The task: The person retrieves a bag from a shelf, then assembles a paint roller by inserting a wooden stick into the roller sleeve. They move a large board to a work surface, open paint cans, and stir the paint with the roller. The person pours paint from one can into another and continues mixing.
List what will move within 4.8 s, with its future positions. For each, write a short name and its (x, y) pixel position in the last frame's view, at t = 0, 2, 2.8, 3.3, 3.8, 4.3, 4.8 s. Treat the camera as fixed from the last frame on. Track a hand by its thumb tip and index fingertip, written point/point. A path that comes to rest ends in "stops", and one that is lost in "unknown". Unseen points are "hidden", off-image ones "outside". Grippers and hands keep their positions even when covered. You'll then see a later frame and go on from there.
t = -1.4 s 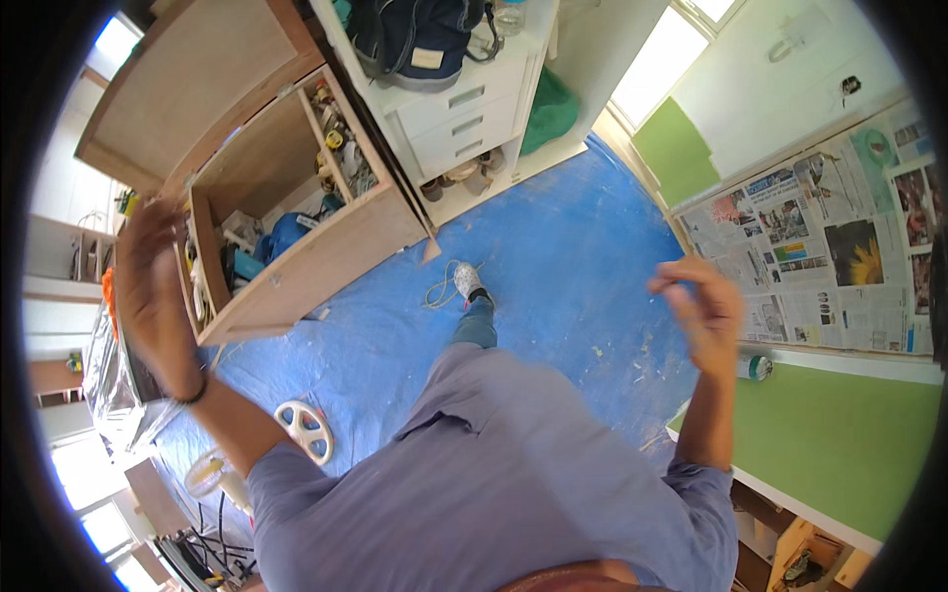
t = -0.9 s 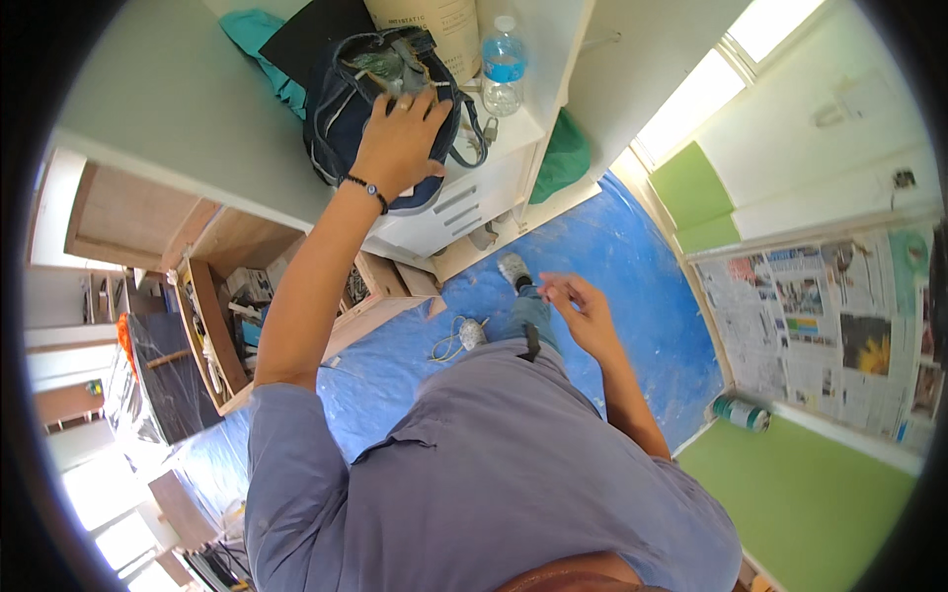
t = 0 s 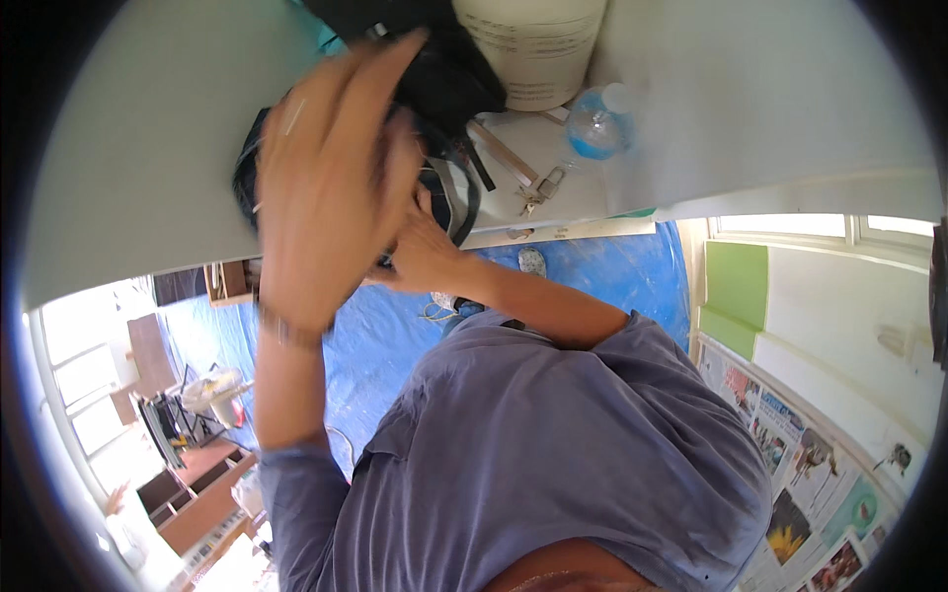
dark blue denim bag: (388, 175) (350, 199) (370, 216) (366, 196) (377, 224) stops
rolled beige and black sandpaper sheet: (530, 52) hidden (524, 24) (421, 18) (421, 18) (421, 18) hidden
right hand: (367, 276)/(364, 208) (394, 296)/(384, 198) (404, 273)/(402, 189) (447, 220)/(454, 161) (531, 199)/(526, 169) (438, 365)/(450, 354) (294, 361)/(301, 354)

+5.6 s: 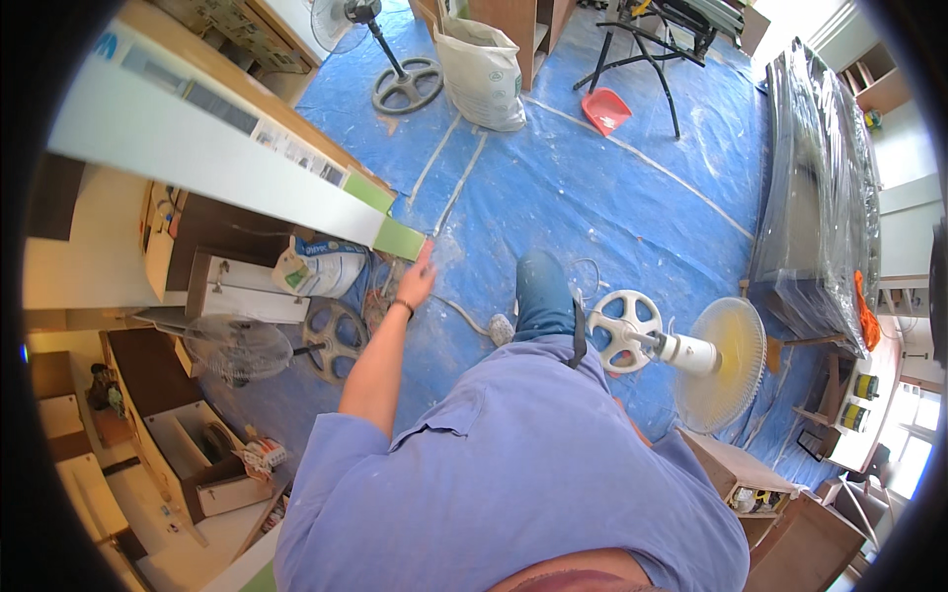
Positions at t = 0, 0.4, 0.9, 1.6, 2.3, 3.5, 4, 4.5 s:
long thin wooden strip: hidden (419, 23) (419, 23) (426, 24) outside outside outside outside
left hand: (427, 275)/(423, 269) (435, 169)/(432, 166) (384, 58)/(379, 53) (402, 16)/(408, 19) outside outside outside outside
right hand: (586, 391)/(586, 394) (586, 255)/(583, 260) (609, 120)/(608, 129) (505, 142)/(508, 157) (507, 44)/(512, 48) (548, 31)/(552, 34) outside outside/(508, 6)

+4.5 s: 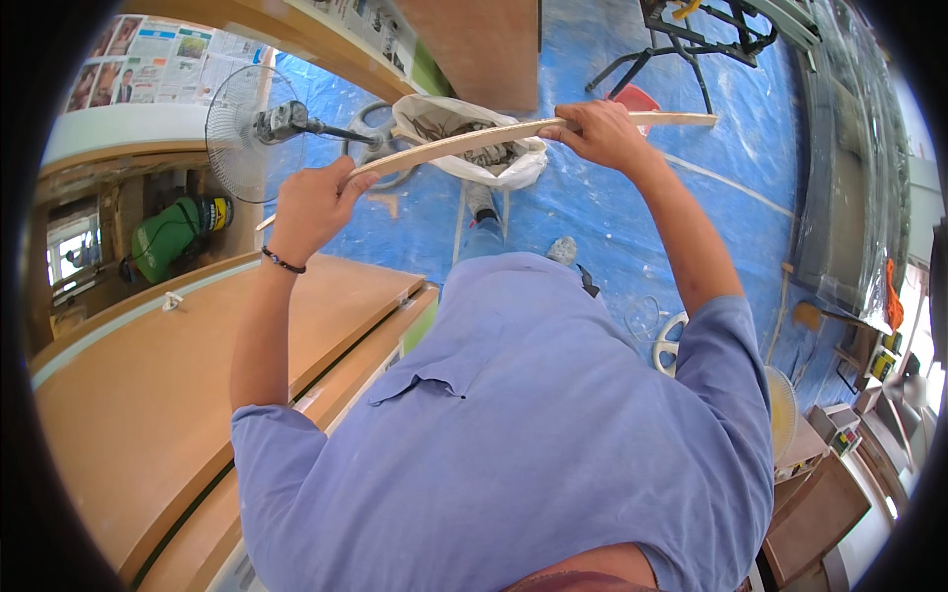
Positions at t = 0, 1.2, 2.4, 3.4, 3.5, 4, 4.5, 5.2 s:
long thin wooden strip: (474, 139) (541, 145) (493, 139) (430, 143) (398, 155) (320, 197) (314, 150) (339, 122)
short broken piece of wooden strip: hidden hidden hidden (670, 149) (589, 86) (443, 51) (406, 91) hidden
left hand: (374, 177)/(345, 188) (537, 149)/(515, 151) (563, 98)/(542, 101) (465, 87)/(471, 91) (416, 96)/(426, 101) (318, 144)/(334, 149) (339, 115)/(349, 117) (396, 83)/(408, 88)
right hand: (540, 136)/(568, 129) (562, 148)/(592, 149) (581, 97)/(607, 113) (605, 83)/(618, 95) (561, 67)/(576, 81) (421, 40)/(423, 54) (411, 87)/(421, 75) (438, 77)/(440, 64)

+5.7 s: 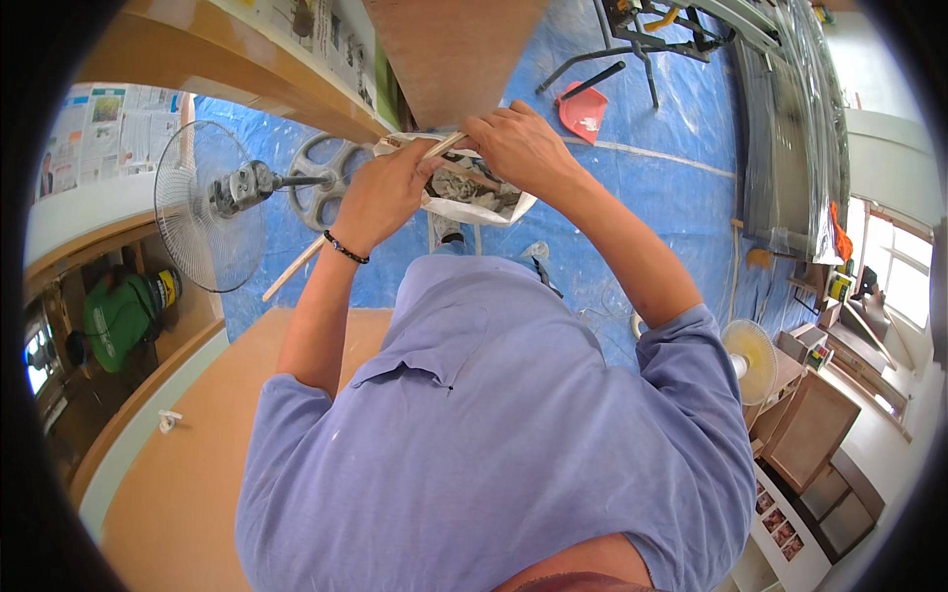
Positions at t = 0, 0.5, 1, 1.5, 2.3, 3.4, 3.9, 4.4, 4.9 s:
long thin wooden strip: (355, 218) (384, 190) (366, 226) (372, 237) (388, 198) (337, 229) (411, 192) (650, 231) (748, 289)
left hand: (438, 158)/(435, 143) (409, 153)/(411, 159) (418, 171)/(423, 178) (438, 159)/(431, 164) (422, 171)/(429, 179) (422, 188)/(424, 175) (468, 169)/(469, 172) (682, 230)/(676, 222) (757, 306)/(747, 299)
right hand: (470, 142)/(481, 140) (450, 145)/(456, 157) (443, 153)/(438, 151) (458, 139)/(458, 138) (472, 169)/(471, 161) (451, 185)/(450, 171) (501, 176)/(506, 170) (700, 233)/(686, 231) (756, 315)/(755, 313)

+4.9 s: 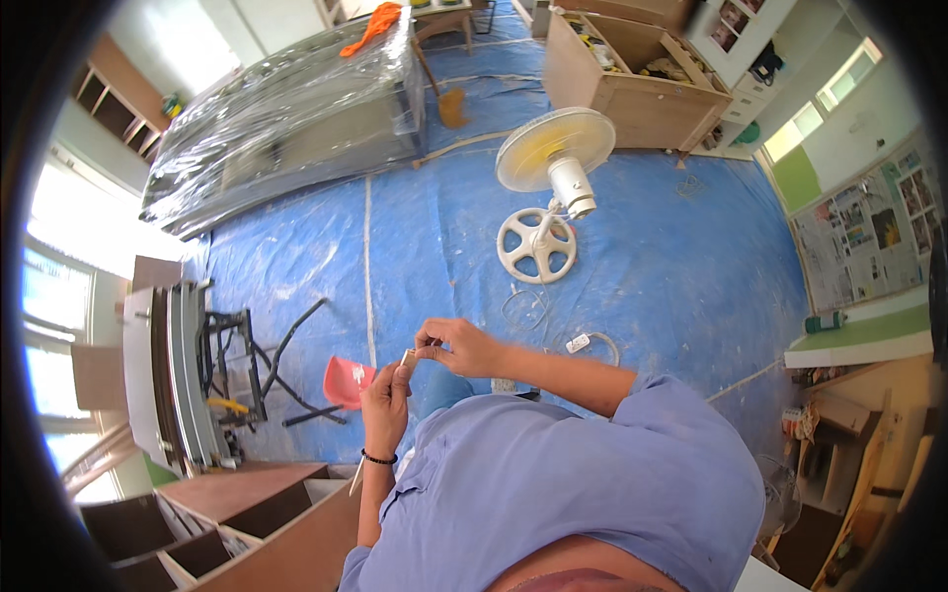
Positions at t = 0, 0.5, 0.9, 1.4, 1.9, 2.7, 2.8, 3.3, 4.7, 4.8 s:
long thin wooden strip: (379, 426) (330, 212) (350, 108) (405, 27) (459, 14) outside outside outside outside outside
left hand: (404, 367)/(407, 364) (385, 191)/(389, 177) (404, 101)/(411, 86) (452, 31)/(461, 26) (494, 9)/(499, 12) outside outside outside outside outside
right hand: (419, 354)/(420, 348) (403, 181)/(405, 183) (426, 98)/(427, 97) (473, 47)/(469, 53) (509, 14)/(510, 13) outside outside outside stops

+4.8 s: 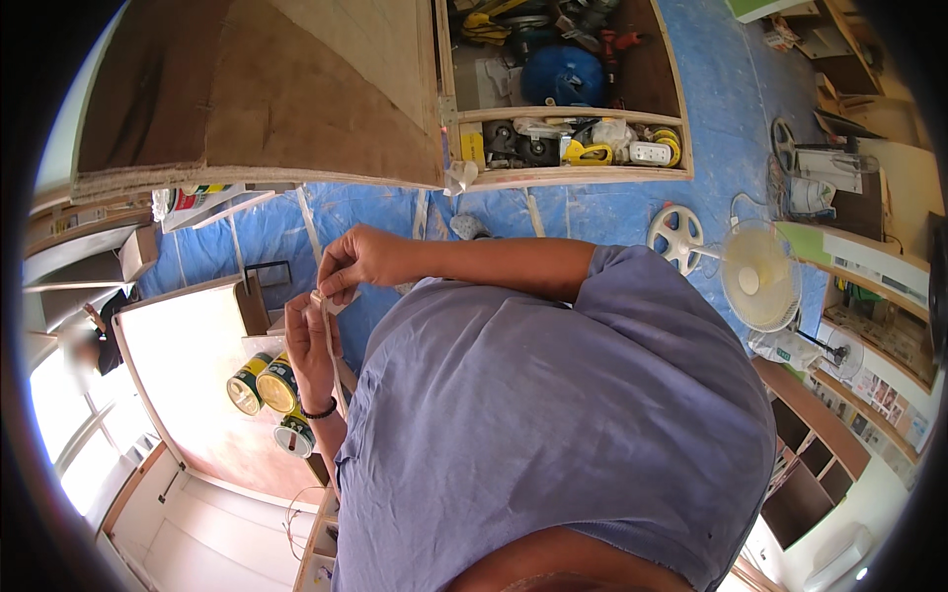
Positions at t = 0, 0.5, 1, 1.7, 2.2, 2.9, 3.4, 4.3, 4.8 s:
long thin wooden strip: (333, 363) (340, 347) (313, 312) (321, 317) (304, 334) (306, 381) (344, 372) (358, 375) (367, 377)
small paintbrush: hidden hidden hidden hidden hidden hidden (551, 113) (491, 228) (416, 255)
left hand: (312, 309)/(324, 301) (324, 297)/(345, 302) (311, 315)/(326, 311) (322, 320)/(329, 315) (292, 337)/(304, 337) (268, 316)/(285, 335) (309, 325)/(329, 336) (446, 250)/(427, 232) (417, 277)/(401, 287)
right hand: (326, 289)/(324, 291) (344, 293)/(329, 285) (318, 298)/(307, 288) (319, 304)/(318, 300) (312, 306)/(302, 301) (518, 196)/(524, 194) (559, 112)/(555, 110) (521, 221)/(503, 218) (462, 233)/(459, 230)

